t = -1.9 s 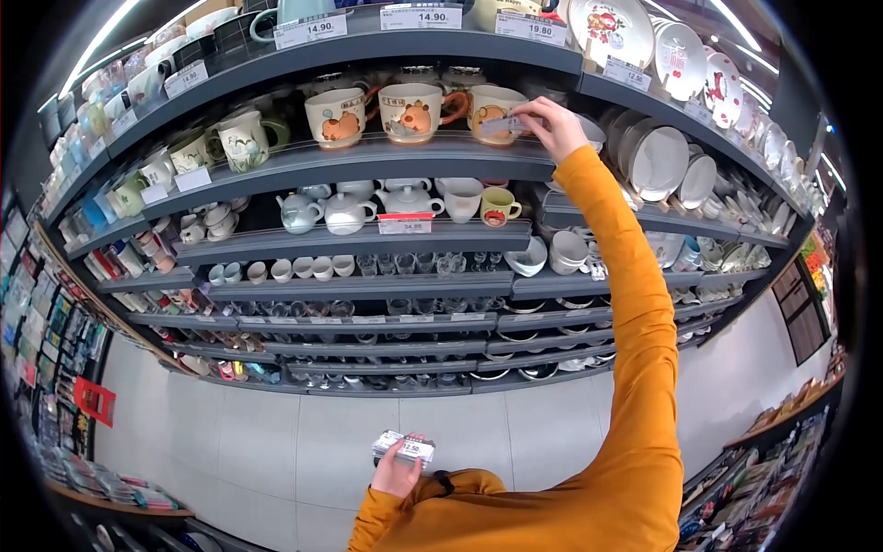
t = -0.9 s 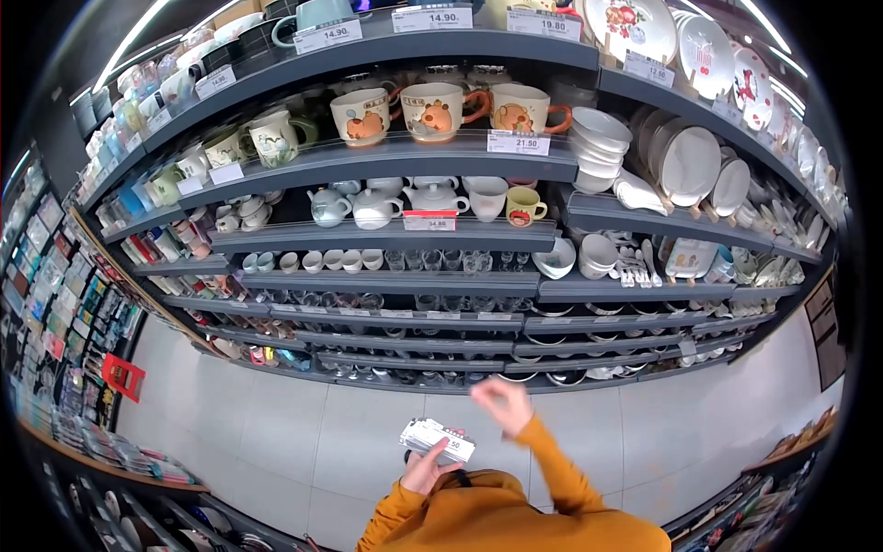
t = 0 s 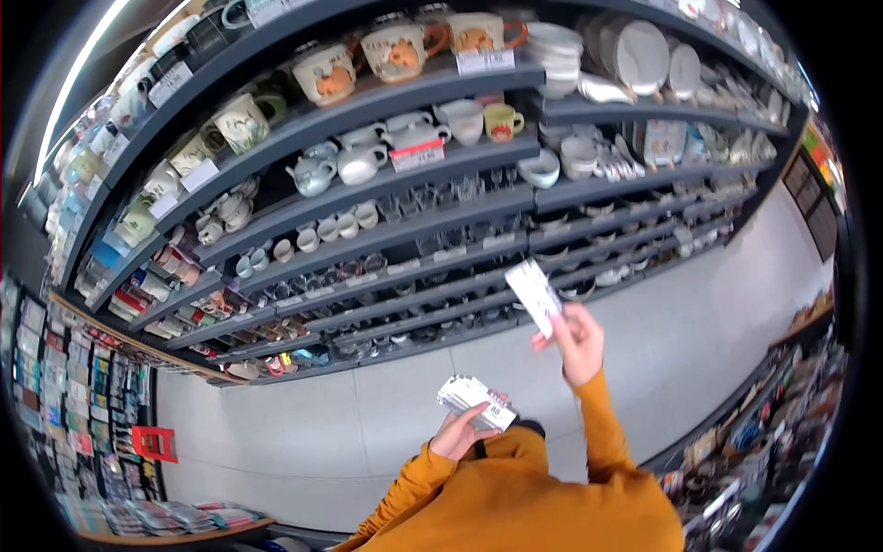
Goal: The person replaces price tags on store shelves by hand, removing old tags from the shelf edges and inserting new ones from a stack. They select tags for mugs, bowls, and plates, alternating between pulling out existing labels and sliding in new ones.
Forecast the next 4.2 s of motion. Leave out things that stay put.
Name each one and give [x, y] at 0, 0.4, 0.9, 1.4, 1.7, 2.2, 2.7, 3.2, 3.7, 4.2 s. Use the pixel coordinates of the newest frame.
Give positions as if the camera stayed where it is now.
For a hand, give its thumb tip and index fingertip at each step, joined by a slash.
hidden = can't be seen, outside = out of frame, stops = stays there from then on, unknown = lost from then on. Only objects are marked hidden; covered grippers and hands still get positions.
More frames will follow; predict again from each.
stack of price tags: [477, 403] [377, 468] [358, 478] [370, 476] [423, 461] [593, 428] [688, 322] [685, 262] [721, 272] [729, 262]
12.50 price tag: [535, 297] [380, 345] [321, 382] [367, 384] [492, 377] [634, 401] [716, 343] [708, 194] [695, 157] [693, 160]
7.80 price tag: [481, 406] [382, 472] [363, 482] [376, 481] [428, 465] [596, 434] [690, 327] [688, 262] [722, 271] [730, 261]
left hand: [482, 405]/[492, 393] [382, 472]/[395, 461] [361, 483]/[377, 472] [373, 478]/[390, 472] [429, 464]/[444, 457] [600, 432]/[607, 429] [694, 323]/[695, 327] [690, 259]/[689, 257] [723, 268]/[718, 266] [731, 258]/[725, 256]
right hand: [551, 322]/[546, 315] [400, 373]/[400, 343] [339, 408]/[332, 377] [390, 407]/[384, 378] [535, 392]/[524, 365] [648, 415]/[652, 400] [718, 347]/[722, 344] [718, 197]/[717, 194] [702, 158]/[700, 156] [701, 158]/[698, 156]

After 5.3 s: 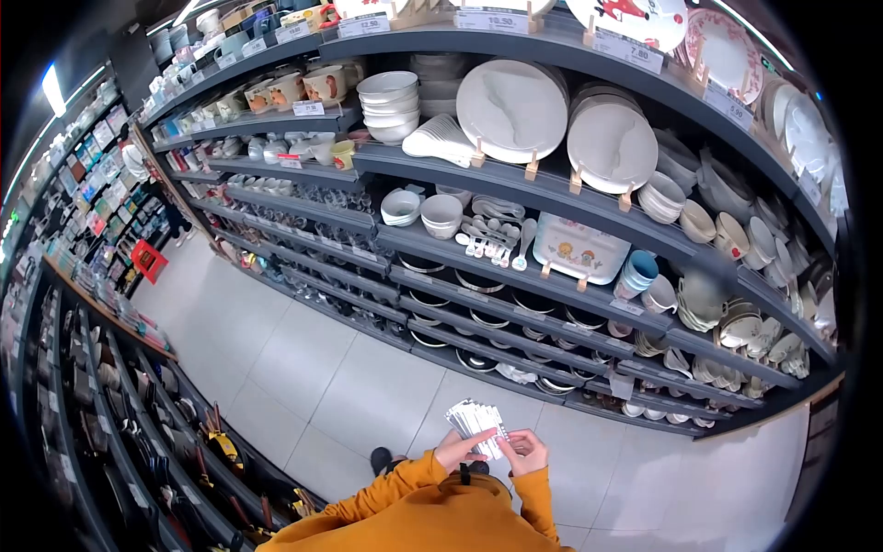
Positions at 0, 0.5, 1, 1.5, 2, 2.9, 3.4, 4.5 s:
stack of price tags: [476, 425] [321, 397] [276, 399] [275, 411] [268, 411] [265, 411] [264, 407] [294, 413]
7.80 price tag: [491, 429] [357, 374] [268, 338] [235, 333] [231, 341] [227, 344] [230, 341] [293, 367]
3.50 price tag: hidden hidden [278, 404] [276, 418] [270, 417] [266, 417] [266, 413] [295, 419]
left hand: [490, 431]/[493, 426] [325, 401]/[340, 400] [276, 400]/[292, 402] [274, 412]/[290, 416] [267, 412]/[283, 414] [264, 412]/[280, 415] [264, 409]/[278, 412] [294, 416]/[308, 421]
right hand: [501, 441]/[506, 436] [360, 387]/[361, 385] [269, 361]/[281, 348] [241, 358]/[253, 337] [239, 361]/[247, 340] [235, 362]/[242, 342] [238, 359]/[245, 338] [304, 391]/[321, 372]

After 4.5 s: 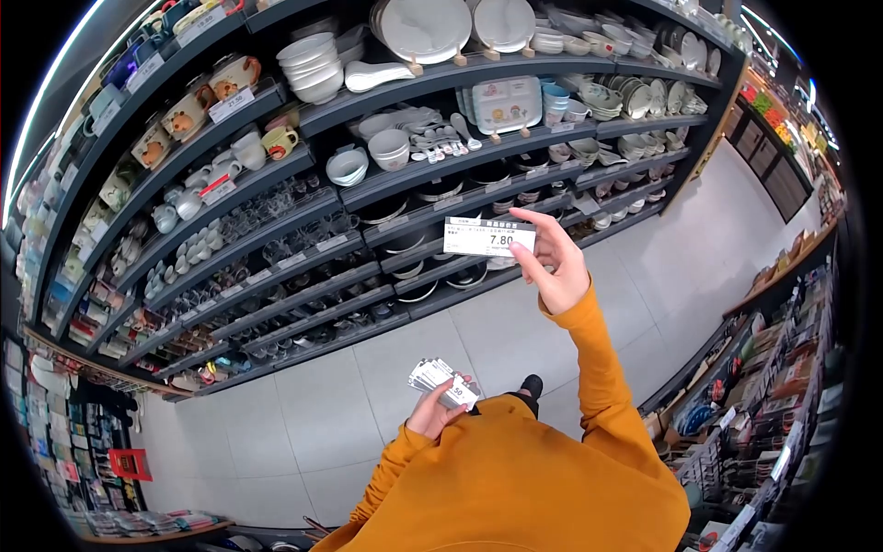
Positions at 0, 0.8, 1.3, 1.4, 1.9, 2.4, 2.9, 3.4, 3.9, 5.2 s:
stack of price tags: [443, 384] [532, 342] [612, 309] [617, 299] [602, 233] [596, 178] [644, 163] [650, 161] [648, 132] [658, 259]
7.80 price tag: [488, 237] [576, 204] [648, 219] [653, 216] [626, 170] [637, 93] [630, 49] [629, 58] stops
3.50 price tag: [450, 386] [535, 347] [610, 316] [616, 307] [602, 243] [594, 186] [643, 171] [647, 168] [644, 140] [652, 240]
left hand: [449, 382]/[460, 376] [540, 338]/[544, 333] [620, 305]/[620, 304] [627, 296]/[626, 297] [609, 232]/[608, 232] [602, 176]/[600, 175] [648, 161]/[643, 161] [653, 158]/[646, 158] [653, 130]/[646, 131] [667, 248]/[653, 236]
right hand: [515, 250]/[515, 213] [607, 208]/[599, 184] [671, 216]/[664, 203] [676, 215]/[670, 203] [647, 167]/[643, 161] [648, 89]/[645, 86] [644, 47]/[640, 45] [642, 53]/[637, 51] [657, 70]/[655, 62] [682, 228]/[670, 216]

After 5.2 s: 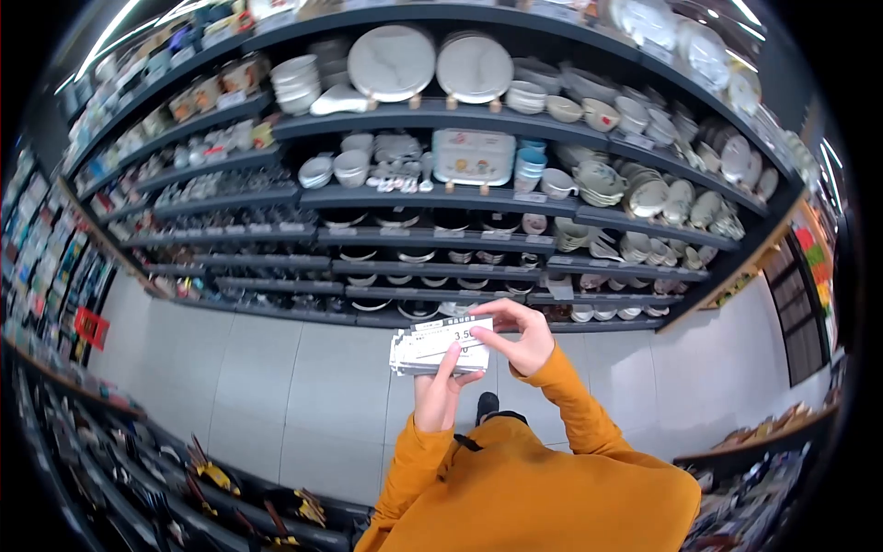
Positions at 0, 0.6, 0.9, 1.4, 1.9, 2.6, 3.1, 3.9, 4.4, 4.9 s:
stack of price tags: [437, 353] [573, 316] [636, 301] [651, 292] [654, 294] [636, 295] [598, 280] [382, 308] [352, 239] [374, 217]
3.50 price tag: [451, 333] [619, 251] [675, 158] [666, 134] [664, 143] [664, 151] stops
4.50 price tag: hidden [577, 316] [638, 301] [652, 291] [655, 293] [638, 294] [606, 269] [397, 287] [363, 224] [390, 207]
11.80 price tag: hidden hidden hidden hidden hidden hidden hidden hidden [361, 242] [378, 221]
left hand: [453, 347]/[456, 329] [576, 318]/[575, 305] [639, 300]/[637, 293] [656, 289]/[650, 284] [659, 292]/[653, 287] [641, 291]/[634, 287] [608, 276]/[602, 267] [396, 302]/[400, 286] [360, 235]/[366, 230] [379, 215]/[389, 215]
right hand: [478, 334]/[474, 313] [633, 260]/[632, 247] [690, 166]/[688, 162] [678, 144]/[676, 140] [678, 147]/[674, 142] [679, 150]/[675, 146] [627, 264]/[620, 256] [418, 289]/[413, 273] [379, 222]/[376, 210] [401, 211]/[405, 202]

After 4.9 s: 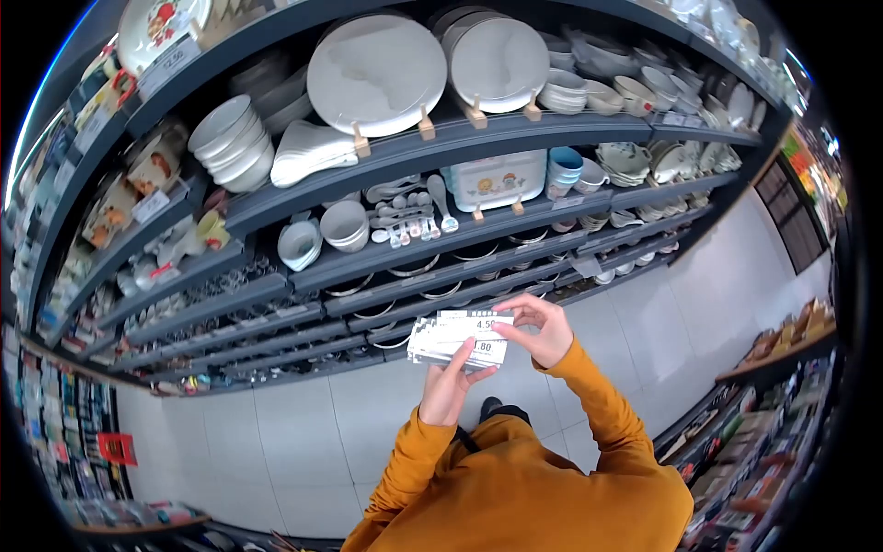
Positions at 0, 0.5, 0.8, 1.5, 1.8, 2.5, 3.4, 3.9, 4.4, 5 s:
stack of price tags: [455, 344] [454, 392] [564, 338] [675, 307] [680, 301] [699, 212] [738, 186] stops
4.50 price tag: [475, 324] [528, 335] [604, 317] [671, 306] [676, 298] [722, 157] [702, 118] [714, 127] stops
11.80 price tag: [464, 348] [458, 393] [568, 340] [678, 311] [684, 304] [702, 212] [738, 183] stops
left hand: [466, 344]/[471, 329] [460, 384]/[471, 377] [570, 332]/[574, 326] [683, 309]/[679, 304] [689, 303]/[683, 300] [705, 213]/[700, 210] [742, 185]/[734, 182] stops
right hand: [498, 331]/[494, 312] [559, 333]/[556, 317] [635, 315]/[632, 300] [699, 301]/[695, 292] [702, 294]/[699, 286] [741, 158]/[739, 155] [727, 120]/[722, 117] [742, 135]/[739, 130] [753, 183]/[748, 175] [749, 185]/[745, 178]

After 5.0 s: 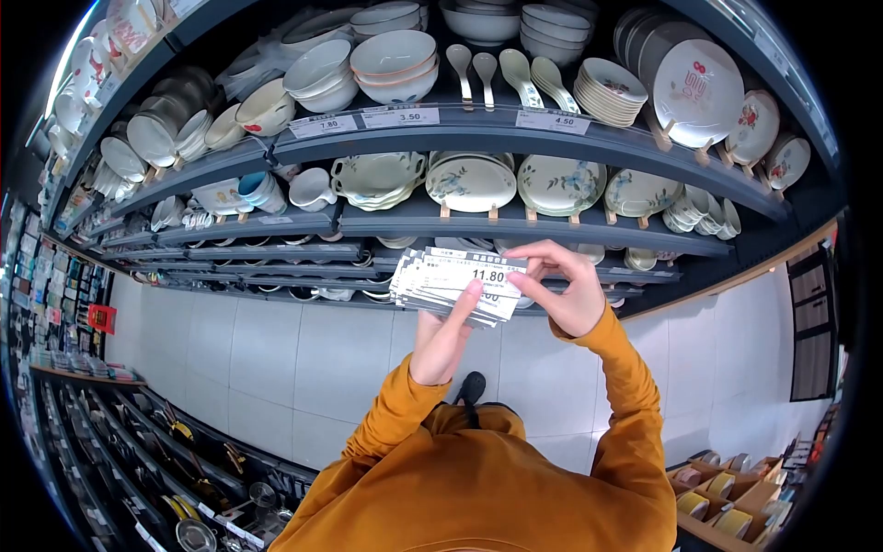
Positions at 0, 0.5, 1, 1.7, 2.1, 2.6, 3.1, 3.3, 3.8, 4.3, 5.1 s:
stack of price tags: [453, 290] [328, 311] [171, 339] [192, 324] [283, 297] [367, 287] [380, 277] [368, 295] [572, 292] [671, 277] [690, 260]
11.80 price tag: [475, 270] [341, 290] [170, 326] [191, 310] [290, 279] [392, 264] [404, 257] [406, 256] [647, 257] [687, 234] [684, 237]
left hand: [474, 288]/[476, 266] [337, 310]/[348, 287] [170, 339]/[179, 321] [192, 322]/[204, 305] [289, 296]/[305, 280] [379, 288]/[396, 272] [388, 282]/[403, 268] [375, 297]/[392, 288] [583, 295]/[587, 289] [684, 277]/[674, 269] [702, 257]/[690, 248]
right hand: [515, 282]/[509, 257] [371, 300]/[367, 271] [176, 345]/[169, 316] [195, 329]/[194, 303] [304, 295]/[306, 267] [411, 283]/[420, 250] [423, 272]/[434, 256] [425, 271]/[431, 258] [656, 265]/[658, 264] [698, 238]/[697, 235] [695, 237]/[692, 234]

